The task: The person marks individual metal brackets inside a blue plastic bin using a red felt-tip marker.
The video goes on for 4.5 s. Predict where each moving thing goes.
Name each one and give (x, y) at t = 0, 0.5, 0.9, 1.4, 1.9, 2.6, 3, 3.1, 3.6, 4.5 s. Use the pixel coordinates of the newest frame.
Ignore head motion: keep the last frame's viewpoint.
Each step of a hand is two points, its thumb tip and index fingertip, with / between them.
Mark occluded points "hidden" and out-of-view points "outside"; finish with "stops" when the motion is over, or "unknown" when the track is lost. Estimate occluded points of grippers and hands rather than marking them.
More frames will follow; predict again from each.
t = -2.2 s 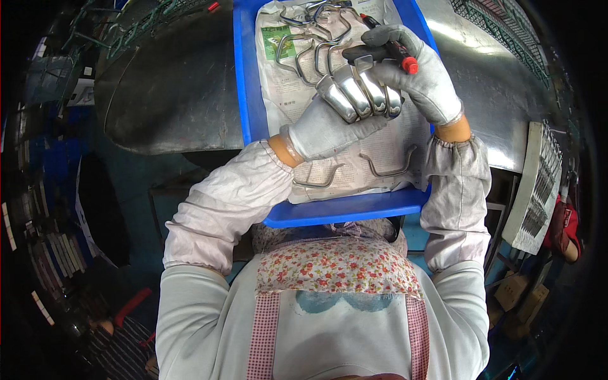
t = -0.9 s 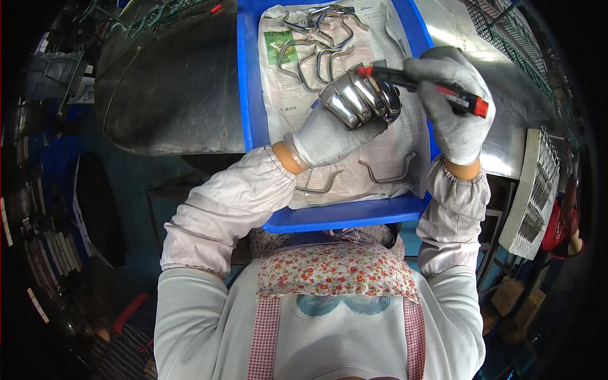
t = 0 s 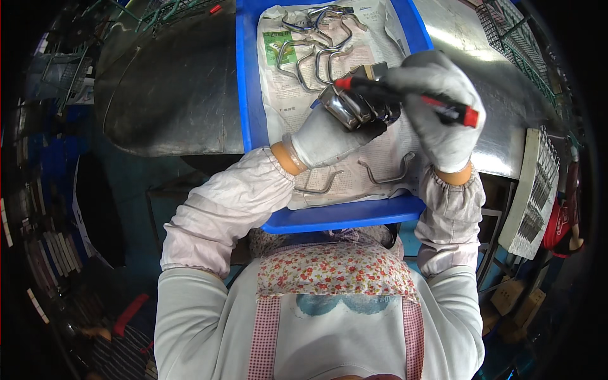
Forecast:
red felt-tip marker: (407, 99) (439, 87) (444, 64) (450, 68) (431, 67) (458, 61) (388, 99) (391, 94) (385, 117) (358, 82)
bunch of metal brackets: (359, 99) (358, 95) (358, 90) (363, 95) (367, 101) (359, 106) (338, 85) (338, 87) (339, 94) (363, 147)
left hand: (381, 133)/(382, 110) (384, 128)/(382, 106) (378, 120)/(389, 95) (378, 126)/(391, 103) (379, 136)/(393, 113) (382, 141)/(390, 109) (303, 39)/(358, 50) (288, 36)/(358, 48) (289, 37)/(359, 57) (362, 100)/(387, 122)
right hand: (402, 95)/(401, 75) (438, 71)/(437, 58) (455, 55)/(448, 41) (457, 54)/(445, 45) (424, 64)/(416, 52) (475, 62)/(457, 39) (387, 112)/(384, 93) (382, 125)/(380, 111) (393, 109)/(385, 100) (345, 93)/(337, 77)

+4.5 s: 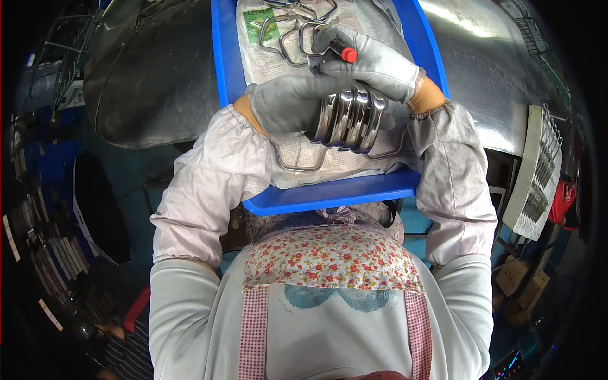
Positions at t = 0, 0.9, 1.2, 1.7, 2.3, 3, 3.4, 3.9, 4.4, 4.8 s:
red felt-tip marker: (340, 49) (380, 35) (376, 17) (378, 22) (430, 18) (433, 33) (416, 6) (389, 14) (417, 34) (420, 38)
bunch of metal brackets: (350, 118) (312, 37) (310, 47) (336, 61) (340, 60) (343, 63) (338, 55) (340, 61) stops
left hand: (343, 66)/(375, 91) (315, 47)/(337, 35) (320, 34)/(333, 30) (358, 103)/(359, 63) (366, 97)/(378, 72) (367, 100)/(380, 90) (362, 94)/(375, 70) (363, 94)/(363, 72) stops
right hand: (326, 62)/(317, 46) (360, 22)/(368, 15) (349, 23)/(352, 9) (358, 77)/(349, 14) (443, 8)/outside (432, 13)/(417, 8) (405, 9)/outside (383, 47)/(373, 8) (425, 42)/(401, 12) (424, 41)/(414, 15)

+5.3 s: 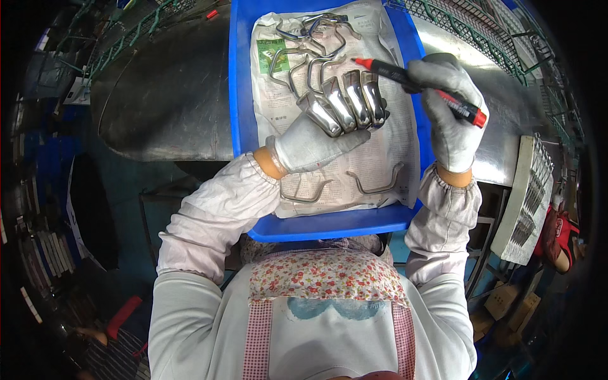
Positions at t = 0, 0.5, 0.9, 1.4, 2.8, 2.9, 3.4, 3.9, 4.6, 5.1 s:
red felt-tip marker: (421, 87) (398, 50) (383, 64) (367, 81) (282, 57) (278, 58) (376, 103) (381, 52) (350, 53) (350, 61)
bunch of metal brackets: (345, 103) (330, 86) (340, 115) (357, 114) (278, 111) (265, 103) (312, 84) (325, 95) (340, 90) (337, 98)
left hand: (367, 137)/(373, 116) (275, 40)/(345, 48) (355, 147)/(367, 122) (342, 113)/(354, 77) (299, 114)/(314, 113) (283, 107)/(298, 104) (323, 87)/(340, 92) (349, 107)/(357, 109) (346, 101)/(372, 107) (338, 108)/(367, 117)
right hand: (412, 92)/(409, 67) (390, 53)/(377, 47) (357, 77)/(332, 91) (359, 80)/(342, 81) (299, 94)/(288, 71) (293, 103)/(279, 77) (348, 117)/(361, 105) (357, 68)/(373, 40) (348, 64)/(339, 58) (339, 69)/(324, 68)

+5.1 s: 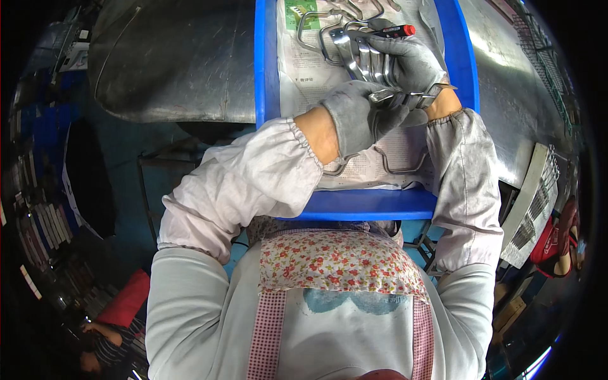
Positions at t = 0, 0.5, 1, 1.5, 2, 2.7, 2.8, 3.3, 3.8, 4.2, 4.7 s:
red felt-tip marker: (391, 32) (375, 37) (377, 34) (391, 36) (425, 33) (401, 56) (407, 60) (440, 56) (480, 70) (454, 87) (424, 78)
bunch of metal brackets: (375, 68) (361, 70) (357, 64) (365, 65) (365, 63) (364, 66) (364, 66) (366, 61) (346, 66) (339, 60) (330, 51)
left hand: (377, 80)/(408, 96) (376, 82)/(396, 95) (365, 80)/(395, 93) (370, 79)/(402, 90) (368, 77)/(401, 87) (376, 79)/(402, 93) (377, 80)/(404, 95) (382, 80)/(400, 92) (362, 60)/(366, 58) (367, 52)/(368, 38) (351, 49)/(356, 42)
right hand: (378, 38)/(361, 34) (363, 41)/(355, 38) (363, 35)/(355, 30) (389, 30)/(380, 17) (420, 26)/(409, 18) (387, 60)/(382, 46) (390, 63)/(383, 50) (429, 51)/(427, 39) (477, 68)/(479, 51) (441, 83)/(438, 68) (407, 80)/(402, 65)

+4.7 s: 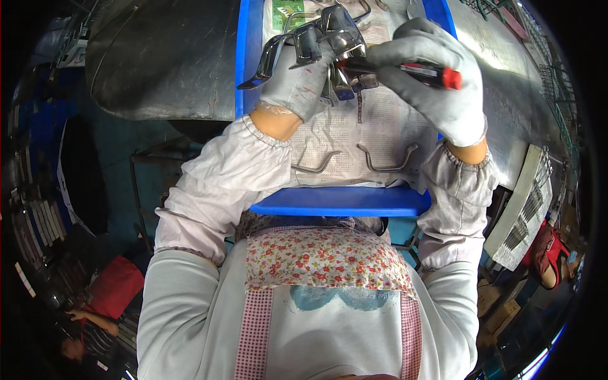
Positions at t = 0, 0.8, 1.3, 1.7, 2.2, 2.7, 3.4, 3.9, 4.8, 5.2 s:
red felt-tip marker: (399, 70) (426, 61) (357, 135) (368, 131) (403, 56) (422, 26) (419, 61) (459, 76) (448, 107) (448, 55)
bunch of metal brackets: (313, 49) (336, 64) (314, 46) stops
curved metal bracket: (316, 168) (316, 168) (316, 168) (284, 141) (368, 106) (351, 82) (348, 85) (351, 94) (344, 82) (351, 89)
curved metal bracket: (387, 168) (387, 168) (387, 168) (382, 162) (388, 105) (373, 84) (372, 93) (376, 88) (368, 78) (375, 87)
left hand: (332, 47)/(338, 40) (345, 42)/(345, 46) (338, 98)/(333, 95) (304, 171)/(303, 160) (384, 149)/(403, 116) (387, 133)/(394, 103) (383, 130)/(389, 113) (376, 121)/(381, 106) (375, 120)/(380, 103) (377, 133)/(386, 120)
right hand: (383, 73)/(375, 57) (410, 49)/(403, 40) (369, 136)/(361, 126) (375, 130)/(363, 123) (380, 64)/(378, 61) (430, 25)/(408, 9) (402, 57)/(398, 41) (460, 69)/(468, 50) (435, 93)/(442, 76) (425, 58)/(432, 34)

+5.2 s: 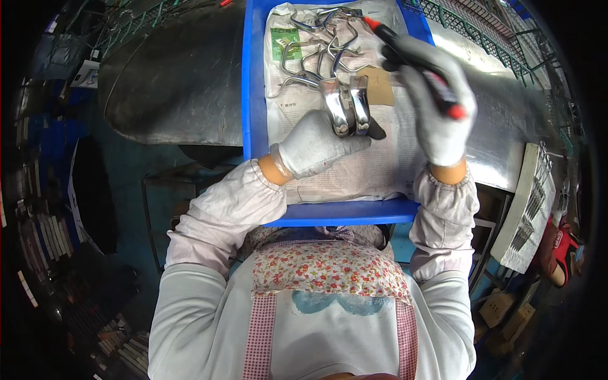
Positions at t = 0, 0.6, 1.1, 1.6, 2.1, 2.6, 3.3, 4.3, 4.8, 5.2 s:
red felt-tip marker: (414, 65) (428, 60) (386, 61) (414, 56) (403, 90) (399, 75) (409, 86) (335, 89) (389, 57) (364, 59)
curved metal bracket: (335, 107) (373, 81) (314, 93) (333, 109) (325, 100) (334, 109) (334, 110) (348, 153) (366, 126) (354, 114)
curved metal bracket: (360, 104) (369, 52) (334, 89) (354, 108) (347, 104) (355, 112) (354, 114) (369, 181) (381, 132) (367, 118)
left hand: (367, 146)/(374, 134) (374, 127)/(369, 100) (361, 116)/(366, 101) (369, 147)/(380, 132) (367, 147)/(377, 130) (365, 163)/(379, 146) (363, 164)/(376, 146) (370, 186)/(390, 176) (326, 91)/(330, 85) (366, 134)/(377, 140)
right hand: (395, 72)/(397, 49) (410, 46)/(411, 37) (363, 56)/(360, 44) (407, 59)/(405, 30) (386, 86)/(385, 69) (378, 71)/(378, 57) (397, 70)/(391, 66) (343, 108)/(319, 91) (374, 89)/(363, 55) (362, 79)/(350, 56)

